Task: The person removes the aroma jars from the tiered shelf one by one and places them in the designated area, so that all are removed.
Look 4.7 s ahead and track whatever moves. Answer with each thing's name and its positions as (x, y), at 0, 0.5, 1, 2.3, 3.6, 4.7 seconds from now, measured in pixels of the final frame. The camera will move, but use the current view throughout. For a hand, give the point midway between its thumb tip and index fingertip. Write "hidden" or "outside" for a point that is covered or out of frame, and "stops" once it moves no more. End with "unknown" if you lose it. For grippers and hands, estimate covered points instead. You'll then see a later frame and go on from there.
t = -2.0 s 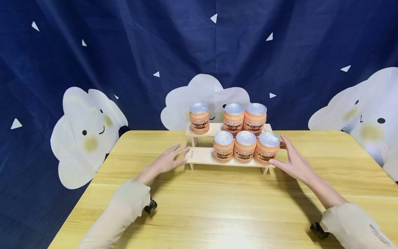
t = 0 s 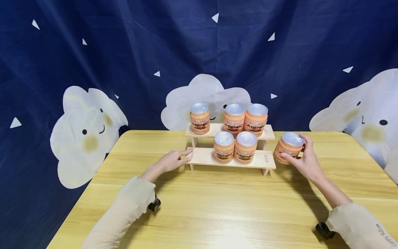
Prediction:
right hand: (292, 144) (291, 146) (290, 143) (293, 137) (253, 145) (249, 144)

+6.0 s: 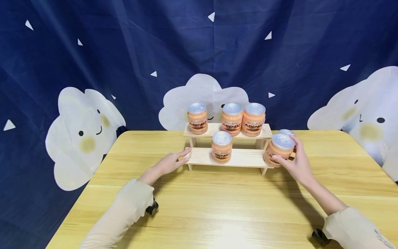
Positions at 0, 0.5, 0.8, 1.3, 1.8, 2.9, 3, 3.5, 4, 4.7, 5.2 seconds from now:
orange aroma jar with silver lid: (279, 150) (298, 154) (305, 153) (308, 151) (307, 148) stops
right hand: (282, 146) (300, 149) (308, 148) (312, 146) (311, 143) (311, 140) (314, 140) (321, 135) (298, 135) (251, 147) (230, 147)

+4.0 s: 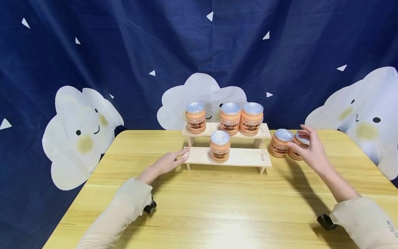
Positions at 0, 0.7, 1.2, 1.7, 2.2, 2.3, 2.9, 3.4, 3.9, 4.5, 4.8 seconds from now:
orange aroma jar with silver lid: (220, 146) (220, 146) (220, 146) (219, 146) (220, 146) (222, 147) (236, 148) (247, 148) (259, 148) (280, 149) (291, 150)
right hand: (295, 134) (249, 146) (228, 146) (220, 142) (220, 142) (221, 143) (236, 144) (248, 143) (261, 144) (283, 145) (295, 145)

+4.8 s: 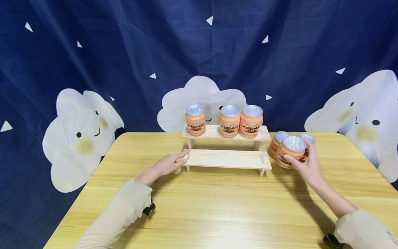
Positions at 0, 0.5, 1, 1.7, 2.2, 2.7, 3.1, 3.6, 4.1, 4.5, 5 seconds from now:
orange aroma jar with silver lid: (291, 152) (310, 154) (326, 155) (326, 156) (324, 153) (324, 152) stops
right hand: (294, 147) (315, 149) (330, 151) (332, 149) (332, 147) (331, 147) (330, 146) (330, 144) (338, 138) (320, 130) (284, 126)

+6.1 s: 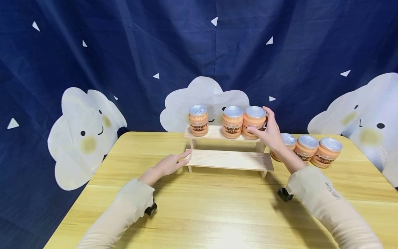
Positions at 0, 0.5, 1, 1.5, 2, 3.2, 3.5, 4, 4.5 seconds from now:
orange aroma jar with silver lid: (254, 123) (260, 125) (277, 131) (294, 143) (290, 157) (289, 163) stops
right hand: (256, 117) (264, 121) (282, 129) (299, 139) (294, 151) (293, 159) (293, 159) (296, 150) (277, 134)

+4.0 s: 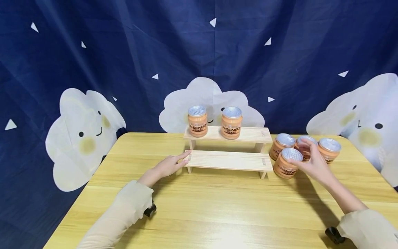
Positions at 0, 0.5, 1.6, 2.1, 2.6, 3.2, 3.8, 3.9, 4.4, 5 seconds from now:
orange aroma jar with silver lid: (231, 123) (231, 123) (232, 122) (232, 122) (234, 124) (265, 133) (302, 141) (309, 142) (326, 154) (313, 168)
right hand: (295, 150) (276, 135) (235, 121) (233, 119) (236, 121) (269, 130) (307, 137) (314, 139) (330, 152) (317, 165)

